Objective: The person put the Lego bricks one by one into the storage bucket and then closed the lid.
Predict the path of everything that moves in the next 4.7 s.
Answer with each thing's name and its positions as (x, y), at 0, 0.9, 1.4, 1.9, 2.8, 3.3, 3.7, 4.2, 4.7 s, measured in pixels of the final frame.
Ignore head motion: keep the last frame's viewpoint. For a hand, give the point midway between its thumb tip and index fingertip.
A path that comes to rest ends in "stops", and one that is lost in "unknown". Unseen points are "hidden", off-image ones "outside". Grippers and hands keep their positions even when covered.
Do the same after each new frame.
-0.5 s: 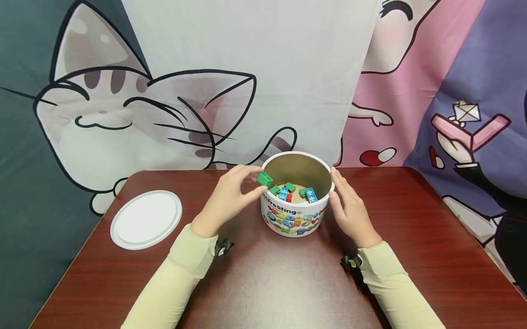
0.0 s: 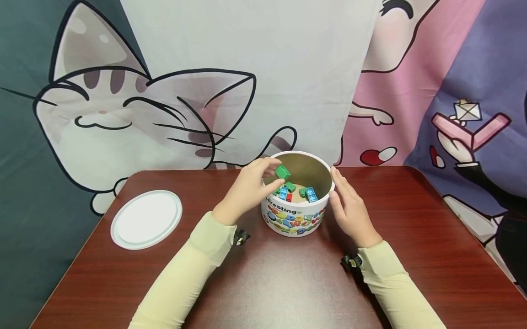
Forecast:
round white bucket lid: (147, 219) (147, 219) (147, 219) (147, 219) hidden hidden (162, 218) (169, 208) (182, 203)
left hand: (281, 173) (278, 172) (245, 177) (179, 172) unknown
right hand: (331, 183) (331, 182) (330, 182) (310, 201) (215, 232) (191, 222) (189, 220) (198, 215) (210, 211)

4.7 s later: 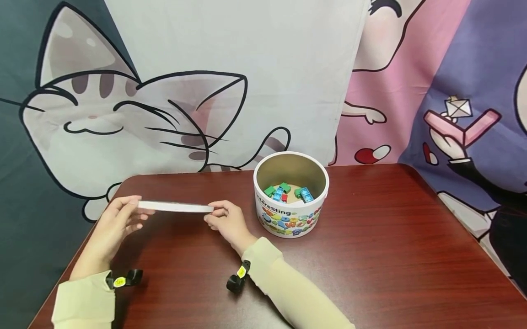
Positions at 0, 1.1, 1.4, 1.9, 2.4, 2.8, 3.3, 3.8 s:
round white bucket lid: (175, 207) (221, 189) (240, 182) (272, 167) (290, 168) (290, 174) (290, 179) hidden
left hand: (136, 202) (185, 192) (196, 182) (229, 161) (256, 166) (261, 172) (262, 175) unknown
right hand: (203, 214) (260, 192) (279, 174) (316, 155) (328, 157) (326, 166) (324, 169) unknown

